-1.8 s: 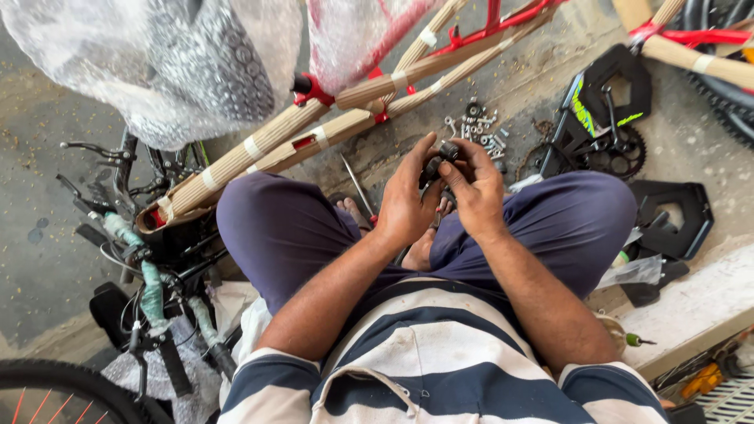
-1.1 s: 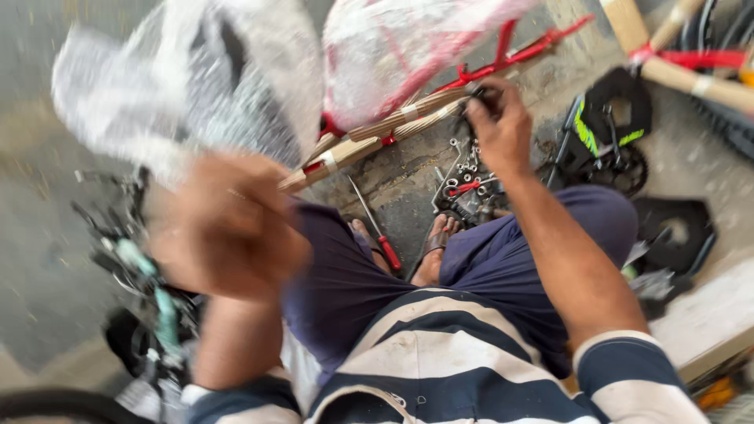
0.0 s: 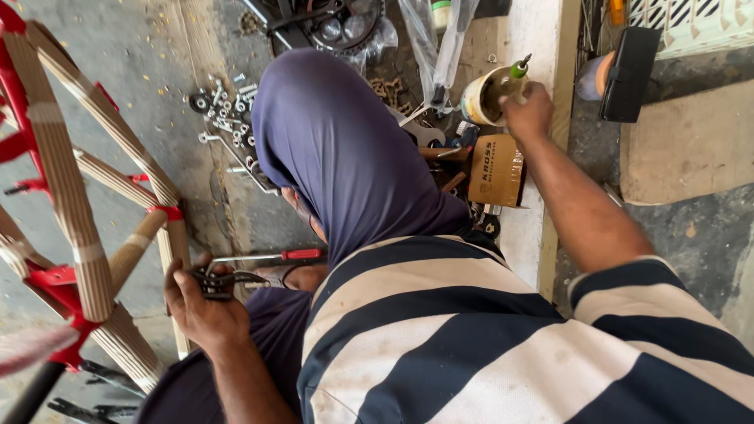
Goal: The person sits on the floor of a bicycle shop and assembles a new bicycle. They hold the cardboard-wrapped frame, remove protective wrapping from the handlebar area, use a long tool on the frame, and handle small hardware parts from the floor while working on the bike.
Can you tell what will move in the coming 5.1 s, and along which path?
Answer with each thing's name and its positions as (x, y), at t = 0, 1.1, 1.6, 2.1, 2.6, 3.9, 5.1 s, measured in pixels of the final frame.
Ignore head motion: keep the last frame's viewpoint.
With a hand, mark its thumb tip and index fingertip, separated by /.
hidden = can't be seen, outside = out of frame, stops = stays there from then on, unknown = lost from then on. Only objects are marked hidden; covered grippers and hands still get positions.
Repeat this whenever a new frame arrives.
black brake caliper: (219, 283) (216, 232) (201, 237) (200, 238) (199, 239) (201, 230) (204, 228)
oil bottle with green cap: (510, 87) (61, 171) (6, 199) (3, 203) (10, 190) (40, 190) outside
left hand: (176, 276)/(175, 261) (218, 229)/(203, 220) (198, 234)/(185, 223) (197, 235)/(184, 223) (194, 236)/(185, 224) (199, 227)/(186, 215) (202, 224)/(185, 214)
right hand: (501, 93)/(524, 79) (126, 153)/(71, 113) (54, 154)/outside (64, 159)/outside (69, 149)/(1, 130) (101, 154)/(36, 131) (39, 180)/outside

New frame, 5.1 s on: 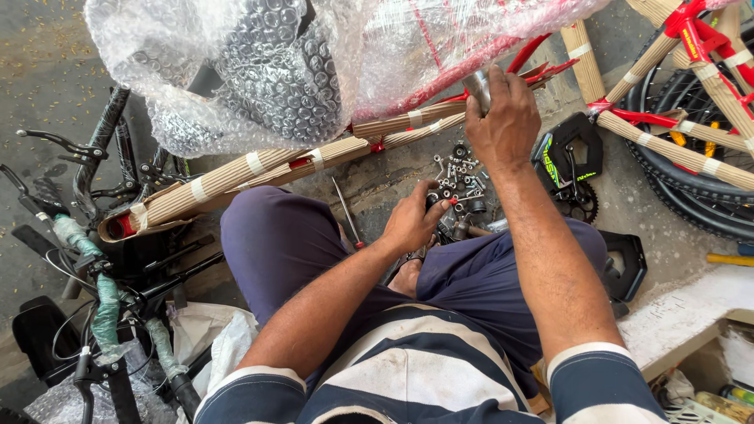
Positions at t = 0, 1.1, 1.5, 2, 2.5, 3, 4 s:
black brake caliper: (432, 201) (434, 204) (434, 203) (433, 205) (432, 203) (403, 223) (488, 220)
oil bottle with green cap: (479, 90) (480, 95) (481, 93) (481, 97) (502, 107) (706, 328) (628, 377)
left hand: (447, 203)/(434, 183) (447, 206)/(435, 186) (446, 206)/(434, 186) (447, 207)/(435, 188) (447, 207)/(435, 188) (414, 225)/(408, 202) (496, 223)/(491, 203)
right hand: (472, 100)/(494, 66) (470, 107)/(494, 74) (472, 104)/(499, 73) (470, 107)/(494, 78) (489, 120)/(512, 96) (691, 351)/(693, 315) (489, 250)/(512, 215)

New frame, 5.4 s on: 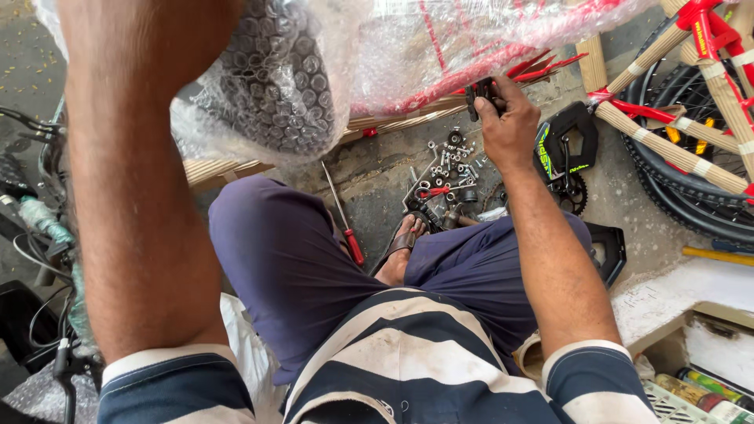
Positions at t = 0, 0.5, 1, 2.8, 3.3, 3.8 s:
red bicycle frame with wrapped saddle and rack: hidden hidden (407, 103) hidden hidden (394, 113)
black brake caliper: (483, 94) (490, 111) hidden (494, 175) stops
right hand: (478, 100)/(492, 79) (484, 99)/(494, 107) (489, 129)/(490, 116) (487, 186)/(510, 163) (485, 189)/(512, 167) (486, 183)/(510, 158)

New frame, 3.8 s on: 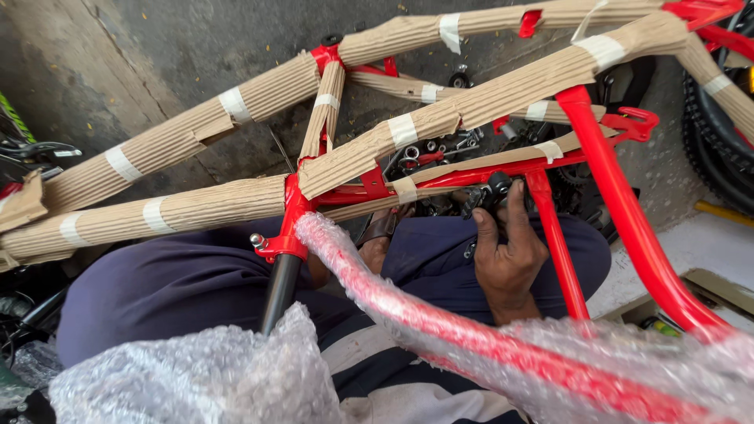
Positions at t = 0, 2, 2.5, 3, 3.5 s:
red bicycle frame with wrapped saddle and rack: (337, 166) hidden hidden (338, 231) (325, 198)
black brake caliper: (490, 193) hidden hidden (519, 319) (509, 202)
black brake caliper: hidden (442, 210) (408, 201) (438, 261) (428, 336)
right hand: (479, 210)/(516, 182) (453, 165)/(458, 156) (412, 195)/(406, 184) (438, 268)/(442, 223) (433, 326)/(460, 315)

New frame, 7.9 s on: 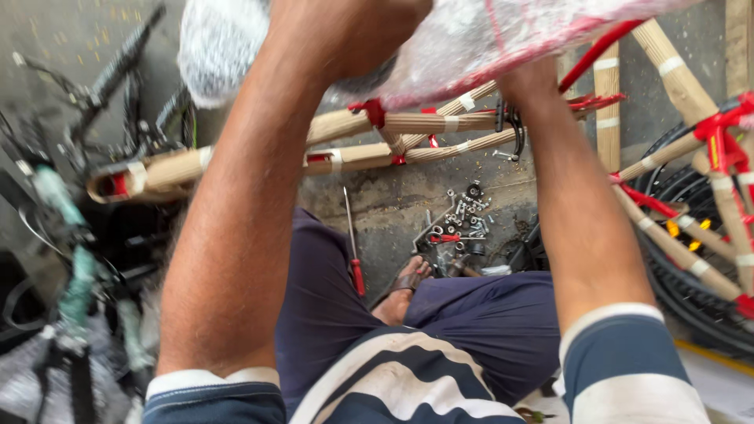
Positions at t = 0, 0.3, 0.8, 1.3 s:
red bicycle frame with wrapped saddle and rack: (403, 122) (445, 145) (470, 206) hidden
black brake caliper: (510, 121) (552, 143) (551, 205) hidden
small metal tool: hidden (545, 192) (551, 276) hidden
left hand: (384, 15)/(379, 8) (388, 51)/(387, 8) (379, 143)/(401, 113) unknown
right hand: (504, 54)/(501, 32) (538, 192)/(542, 174) (546, 283)/(555, 267) (492, 329)/(496, 315)

